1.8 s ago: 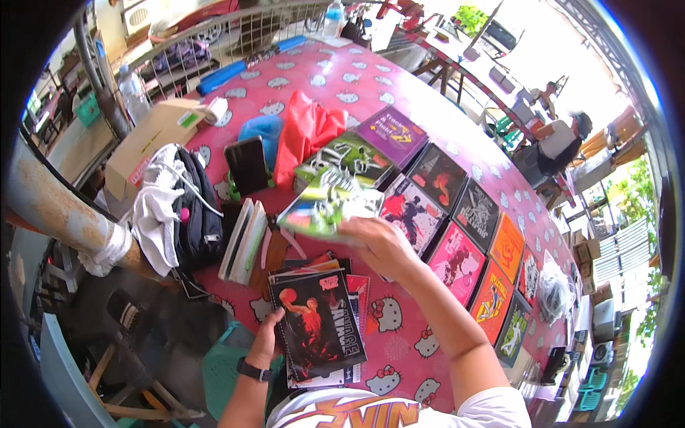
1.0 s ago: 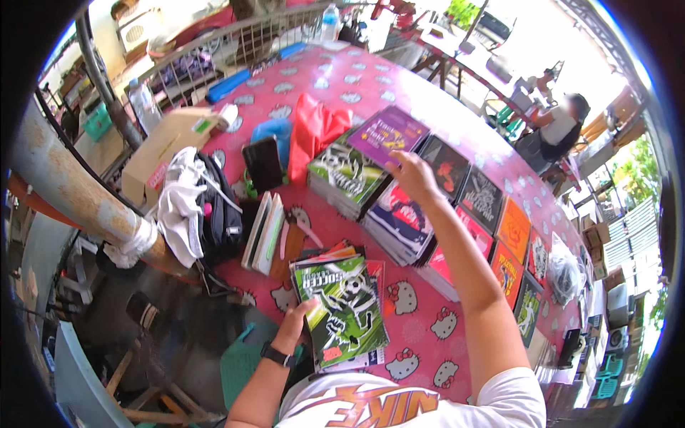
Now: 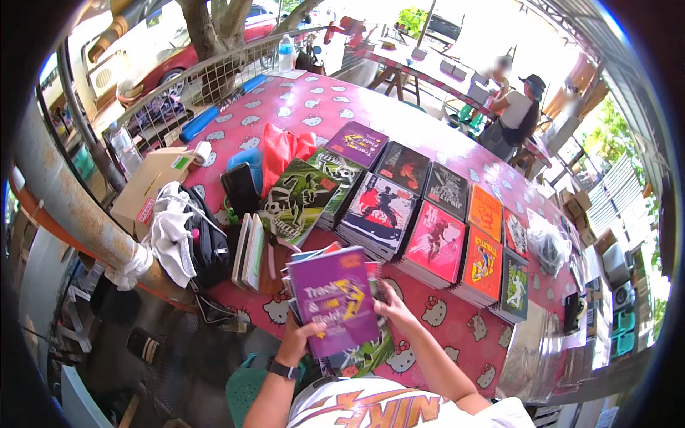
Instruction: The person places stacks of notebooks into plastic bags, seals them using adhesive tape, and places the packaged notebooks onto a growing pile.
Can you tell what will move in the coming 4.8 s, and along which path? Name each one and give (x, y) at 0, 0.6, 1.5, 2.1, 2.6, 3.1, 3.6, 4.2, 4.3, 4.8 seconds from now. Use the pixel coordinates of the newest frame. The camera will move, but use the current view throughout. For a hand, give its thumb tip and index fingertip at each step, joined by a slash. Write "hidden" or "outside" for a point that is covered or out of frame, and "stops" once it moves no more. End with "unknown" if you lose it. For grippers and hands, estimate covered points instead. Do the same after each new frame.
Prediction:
stack of spiral notebooks: (337, 316) (400, 296) (397, 309) (457, 345) (482, 360) (537, 371) (543, 364) (533, 345) (525, 344) (518, 343)
purple Track & Field notebook: (334, 301) (365, 310) (416, 324) hidden hidden hidden hidden hidden hidden hidden
left hand: (322, 326)/(312, 298) (379, 325)/(365, 280) (376, 317)/(375, 279) (440, 360)/(441, 338) (469, 364)/(466, 347) (534, 368)/(528, 343) (534, 374)/(537, 351) (537, 339)/(526, 339) (529, 336)/(516, 339) (519, 326)/(503, 334)
right hand: (370, 307)/(379, 280) (411, 324)/(428, 282) (412, 334)/(424, 302) (464, 367)/(482, 341) (488, 372)/(510, 346) (547, 380)/(549, 362) (542, 377)/(551, 355) (547, 345)/(545, 340) (544, 352)/(544, 351) (547, 360)/(550, 358)

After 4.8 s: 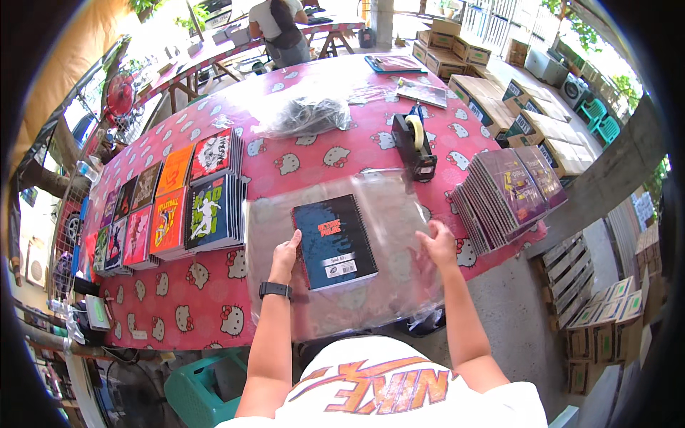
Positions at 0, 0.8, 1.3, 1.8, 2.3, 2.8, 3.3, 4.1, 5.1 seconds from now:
clear plastic wrapping sheet: (342, 251) (347, 252) (340, 252) (340, 252) (343, 255) (341, 255) (342, 254) (332, 257) (307, 261)
left hand: (296, 229)/(303, 245) (337, 244)/(294, 232) (339, 244)/(300, 231) (326, 242)/(300, 229) (304, 242)/(304, 235) (306, 244)/(307, 235) (307, 241)/(306, 235) (281, 255)/(271, 248) (260, 287)/(254, 280)
right hand: (420, 235)/(426, 228) (335, 338)/(319, 331) (364, 146)/(366, 154) (359, 238)/(369, 230) (352, 251)/(370, 235) (343, 252)/(379, 224) (345, 267)/(382, 241) (334, 272)/(341, 238) (332, 272)/(338, 238)

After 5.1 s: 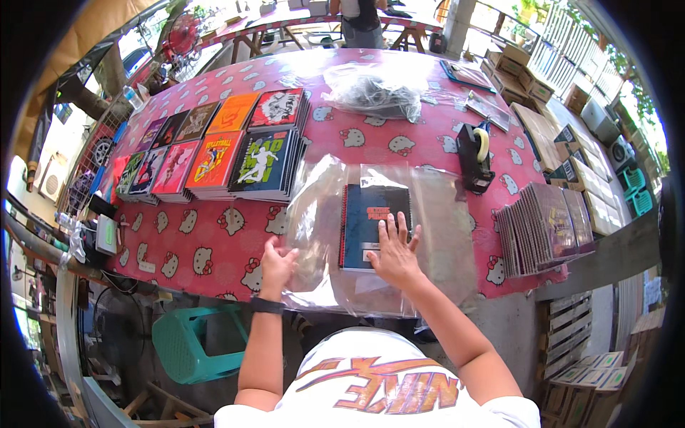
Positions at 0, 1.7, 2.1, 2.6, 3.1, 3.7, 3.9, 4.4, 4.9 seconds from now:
clear plastic wrapping sheet: (348, 235) (375, 234) stops
black tape dispenser: (474, 157) (474, 157) (474, 157) (474, 157) (474, 157) (474, 157) (474, 157) (479, 153) (484, 180)
strip of clear tape: hidden hidden hidden hidden hidden (429, 190) (385, 222) hidden hidden
left hand: (295, 249)/(289, 241) (350, 243)/(353, 216) (359, 245)/(355, 210) (381, 252)/(388, 214) (382, 253)/(386, 214) (377, 252)/(381, 214) (384, 254)/(388, 213) (361, 214)/(334, 189) (360, 230)/(347, 208)
right hand: (371, 253)/(386, 221) (388, 259)/(374, 231) (373, 266)/(376, 212) (371, 258)/(384, 204) (484, 166)/(484, 174) (439, 190)/(437, 201) (379, 222)/(388, 231) (469, 171)/(501, 168) (480, 204)/(501, 197)

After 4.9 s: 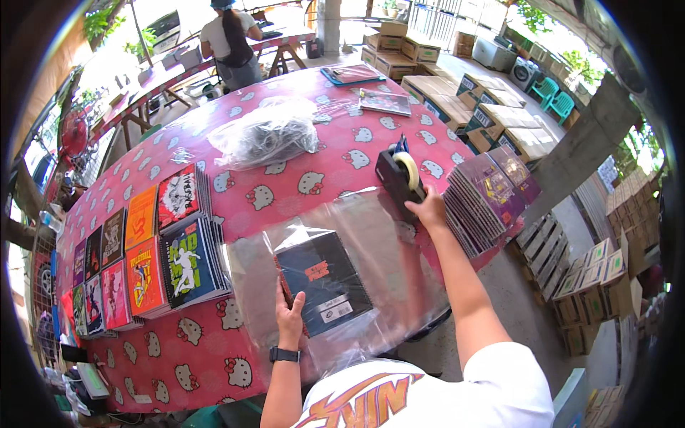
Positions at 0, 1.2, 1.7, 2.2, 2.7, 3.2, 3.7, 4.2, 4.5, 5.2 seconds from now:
stack of spiral notebooks: (323, 284) (316, 294) (333, 302) (343, 317) stops
clear plastic wrapping sheet: (323, 289) (315, 286) (331, 299) (336, 307) (335, 311) (338, 311) (359, 320) (344, 317) (348, 341) (339, 310)
black tape dispenser: (401, 180) (437, 239) stops
strip of clear tape: hidden hidden hidden hidden hidden (362, 252) (359, 259) (362, 257) (376, 261) (377, 263)
left hand: (303, 293)/(282, 275) (305, 309)/(268, 280) (332, 330)/(297, 292) (328, 346)/(285, 315) (316, 339)/(293, 314) (323, 340)/(301, 314) (395, 338)/(357, 276) (410, 337)/(379, 269) (315, 351)/(290, 309) (321, 352)/(316, 319)
right hand: (407, 204)/(425, 186) (353, 295)/(358, 254) (364, 311)/(354, 267) (453, 238)/(453, 242) (427, 280)/(427, 283) (375, 281)/(371, 270) (379, 282)/(375, 271) (393, 290)/(378, 268) (395, 279)/(390, 271) (399, 277)/(368, 253)

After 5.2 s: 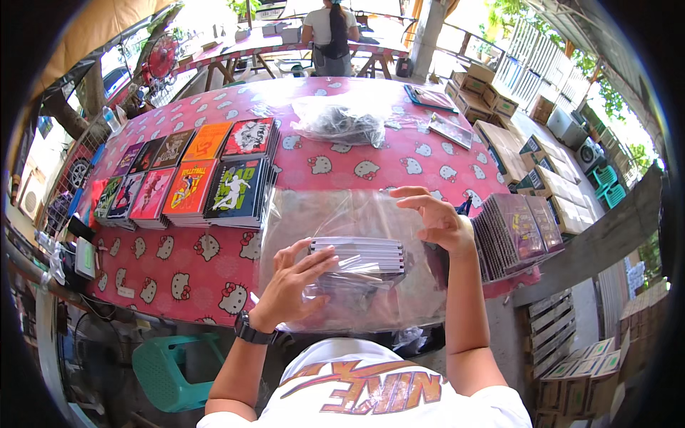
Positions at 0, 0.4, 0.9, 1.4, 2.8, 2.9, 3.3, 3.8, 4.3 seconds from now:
strip of clear tape: (407, 219) (385, 221) (370, 222) (357, 221) hidden hidden hidden hidden hidden
left hand: (324, 298)/(335, 262) (324, 300)/(335, 256) (326, 301)/(335, 251) (337, 303)/(362, 254) (348, 273)/(344, 259) (343, 279)/(343, 264) (336, 274)/(332, 260) (346, 251)/(341, 224) (342, 248)/(344, 229)
right hand: (420, 237)/(402, 209) (396, 244)/(396, 236) (380, 248)/(380, 242) (364, 244)/(363, 238) (374, 258)/(377, 246) (393, 257)/(397, 241) (364, 276)/(371, 264) (363, 243)/(372, 231) (366, 239)/(370, 237)

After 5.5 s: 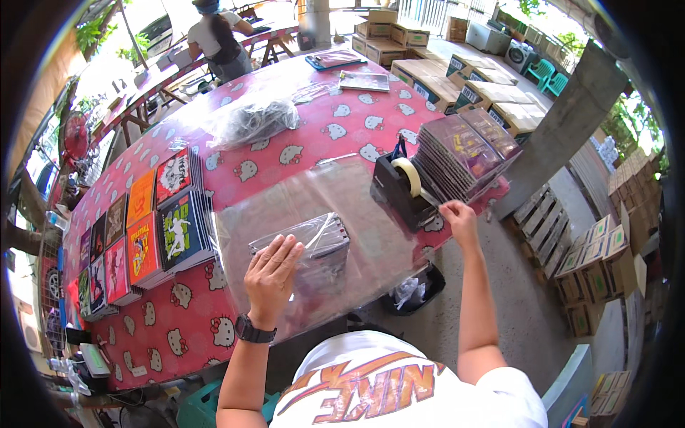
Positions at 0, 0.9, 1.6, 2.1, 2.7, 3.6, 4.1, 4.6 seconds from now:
stack of spiral notebooks: (305, 251) (311, 247) (313, 247) (317, 290) (308, 260) stops
clear plastic wrapping sheet: (305, 251) (311, 247) (313, 247) (318, 291) (276, 253) (302, 254) (332, 259) (338, 254)
strip of clear tape: (430, 199) (317, 252) hidden hidden hidden hidden hidden hidden
left hand: (291, 263)/(298, 245) (300, 261)/(307, 242) (252, 290)/(242, 260) (295, 301)/(289, 278) (240, 215)/(240, 207) (281, 199)/(281, 169) (325, 279)/(317, 277) (333, 284)/(321, 279)
right hand: (440, 206)/(442, 207) (318, 256)/(322, 266) (381, 230)/(375, 224) (334, 292)/(351, 251) (353, 193)/(349, 178) (350, 252)/(356, 234) (436, 183)/(437, 184) (435, 216)/(436, 223)

